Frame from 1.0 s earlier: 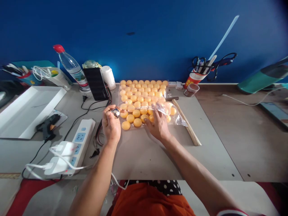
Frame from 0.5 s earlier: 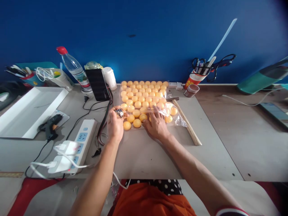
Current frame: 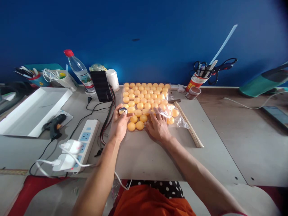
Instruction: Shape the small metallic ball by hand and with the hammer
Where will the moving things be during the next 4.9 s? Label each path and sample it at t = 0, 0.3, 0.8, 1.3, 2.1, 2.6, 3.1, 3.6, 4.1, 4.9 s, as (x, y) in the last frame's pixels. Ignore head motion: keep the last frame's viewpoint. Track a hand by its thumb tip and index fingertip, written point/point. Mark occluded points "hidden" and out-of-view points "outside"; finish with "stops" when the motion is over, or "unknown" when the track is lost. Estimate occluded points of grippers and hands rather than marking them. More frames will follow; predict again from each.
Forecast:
small metallic foil ball: (123, 111) (124, 111) (124, 111) (131, 114) hidden hidden hidden hidden hidden hidden
thin white plastic bag: hidden hidden hidden hidden (102, 127) (102, 127) (97, 123) (109, 123) (142, 81) (186, 94)
left hand: (127, 113)/(123, 105) (129, 112)/(124, 107) (129, 112)/(125, 107) (136, 116)/(132, 109) (137, 119)/(134, 110) (138, 121)/(136, 113) (134, 117)/(135, 113) (135, 119)/(136, 113) stops
right hand: (146, 122)/(149, 112) (146, 122)/(149, 112) (146, 123)/(149, 112) (147, 123)/(149, 111) (147, 124)/(147, 114) (135, 137)/(133, 121) (127, 113)/(126, 115) (140, 108)/(140, 106) (170, 65)/(173, 61) (216, 105)/(235, 99)

